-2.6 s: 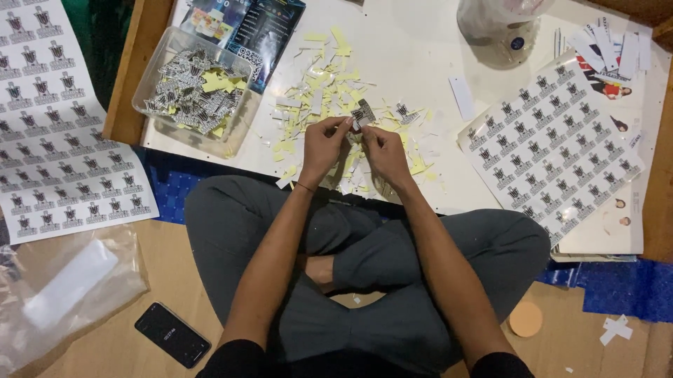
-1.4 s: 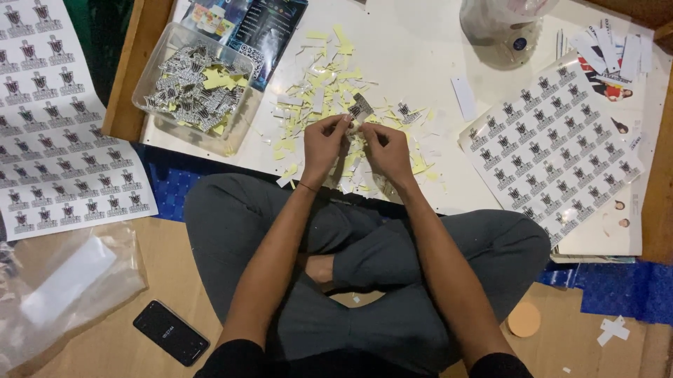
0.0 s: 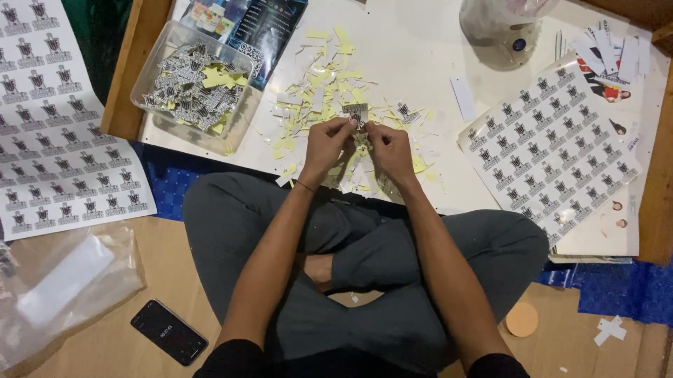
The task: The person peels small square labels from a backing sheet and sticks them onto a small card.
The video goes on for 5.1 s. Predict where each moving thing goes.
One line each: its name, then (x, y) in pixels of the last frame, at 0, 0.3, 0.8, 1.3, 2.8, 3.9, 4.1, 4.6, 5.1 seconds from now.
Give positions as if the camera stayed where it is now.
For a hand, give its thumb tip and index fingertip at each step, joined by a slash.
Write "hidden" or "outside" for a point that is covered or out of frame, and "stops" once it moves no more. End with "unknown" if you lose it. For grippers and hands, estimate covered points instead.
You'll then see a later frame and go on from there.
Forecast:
left hand: (354, 122)/(356, 124) (354, 122)/(356, 124) (354, 125)/(353, 127) (358, 127)/(350, 110) (364, 130)/(355, 111) (359, 129)/(352, 117) (351, 126)/(351, 121) (349, 121)/(355, 121) (350, 120)/(355, 127)
right hand: (366, 121)/(370, 153) (367, 120)/(370, 154) (369, 123)/(364, 145) (372, 122)/(371, 153) (368, 124)/(366, 153) (367, 123)/(365, 152) (368, 123)/(364, 129) (362, 132)/(363, 131) (366, 130)/(366, 148)

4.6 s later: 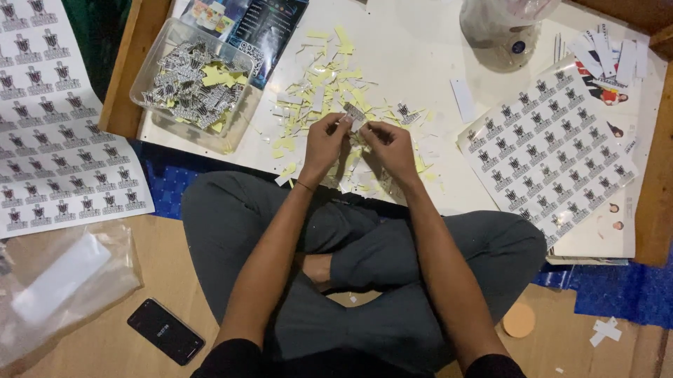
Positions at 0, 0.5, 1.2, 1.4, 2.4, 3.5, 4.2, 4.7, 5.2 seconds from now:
small black-and-white printed sticker: (354, 116) (356, 118) (357, 117) (358, 116) (354, 120) (367, 131) stops
left hand: (348, 120)/(354, 121) (349, 120)/(354, 127) (350, 119)/(355, 127) (350, 119)/(355, 127) (351, 126)/(355, 106) (364, 129)/(363, 129) stops
right hand: (361, 131)/(362, 130) (365, 129)/(365, 148) (365, 126)/(367, 150) (365, 125)/(367, 150) (367, 123)/(359, 132) (377, 115)/(359, 118) (379, 116)/(361, 117) (378, 114)/(361, 132) (378, 115)/(362, 133)

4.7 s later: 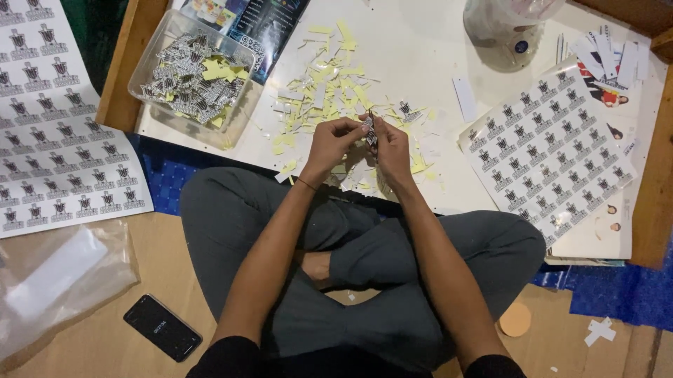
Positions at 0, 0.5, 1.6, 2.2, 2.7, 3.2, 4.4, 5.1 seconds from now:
small black-and-white printed sticker: (370, 131) (370, 131) (366, 136) (361, 122) (368, 121) (368, 122) (360, 108) (362, 112)
small dark snips: hidden hidden hidden hidden (398, 123) (397, 122) hidden (385, 130)
left hand: (368, 130)/(365, 130) (367, 131)/(365, 130) (363, 128)/(362, 124) (357, 118)/(354, 117) (366, 134)/(365, 132) (363, 132)/(364, 133) (353, 116)/(358, 123) (358, 122)/(358, 126)
right hand: (379, 114)/(362, 132) (379, 115)/(363, 132) (374, 120)/(367, 145) (377, 116)/(376, 103) (382, 116)/(382, 117) (380, 113)/(380, 117) (368, 122)/(355, 138) (372, 116)/(363, 123)

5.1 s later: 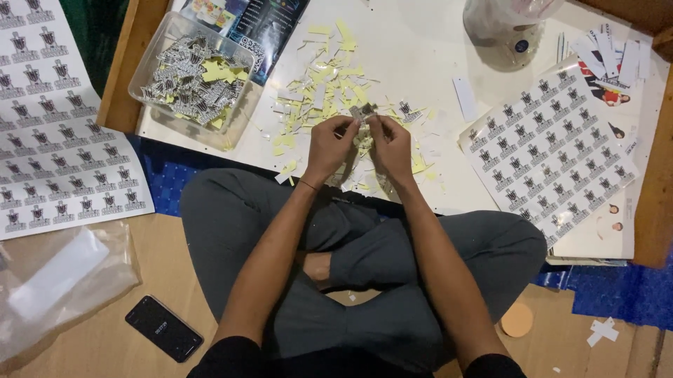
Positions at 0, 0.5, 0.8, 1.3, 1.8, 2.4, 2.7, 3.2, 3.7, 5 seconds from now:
right hand: (371, 116)/(363, 124) (375, 118)/(366, 125) (366, 126)/(359, 148) (368, 126)/(365, 148) (368, 128)/(360, 141) (367, 130)/(359, 138) (369, 124)/(371, 122) (377, 118)/(376, 119) (370, 118)/(361, 138) (366, 123)/(356, 142)

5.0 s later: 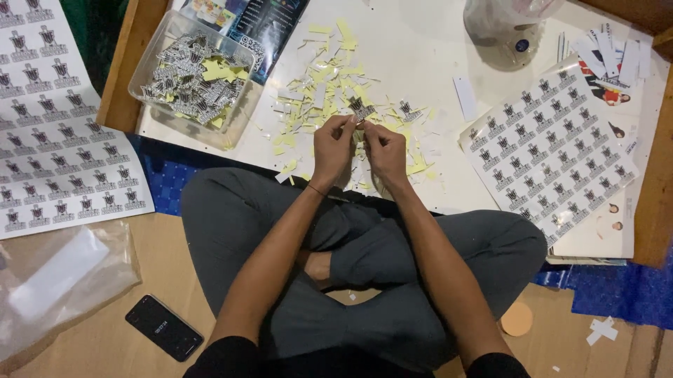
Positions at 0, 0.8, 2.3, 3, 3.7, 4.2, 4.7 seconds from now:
right hand: (367, 122)/(357, 141) (366, 123)/(354, 135) (377, 116)/(370, 117) (365, 124)/(371, 148) (367, 120)/(360, 141) (367, 120)/(360, 143) (368, 119)/(363, 147)

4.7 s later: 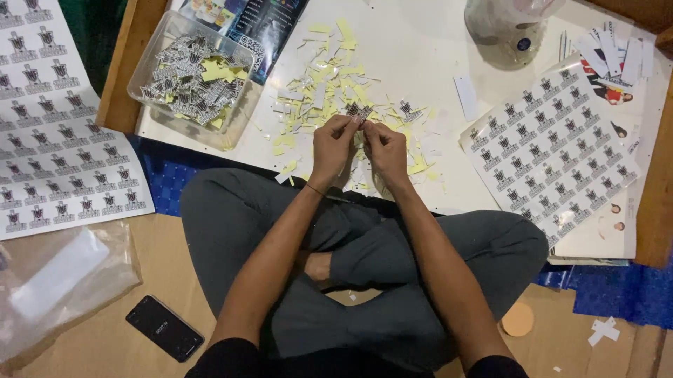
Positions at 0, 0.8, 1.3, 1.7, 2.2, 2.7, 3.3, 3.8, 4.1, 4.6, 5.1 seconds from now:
right hand: (368, 120)/(363, 148) (365, 121)/(361, 148) (365, 122)/(358, 146) (365, 121)/(358, 146) (364, 124)/(356, 134) (365, 123)/(364, 121) (375, 118)/(372, 121) (369, 118)/(364, 121) (363, 122)/(357, 144) (362, 123)/(364, 153) (362, 124)/(363, 154)

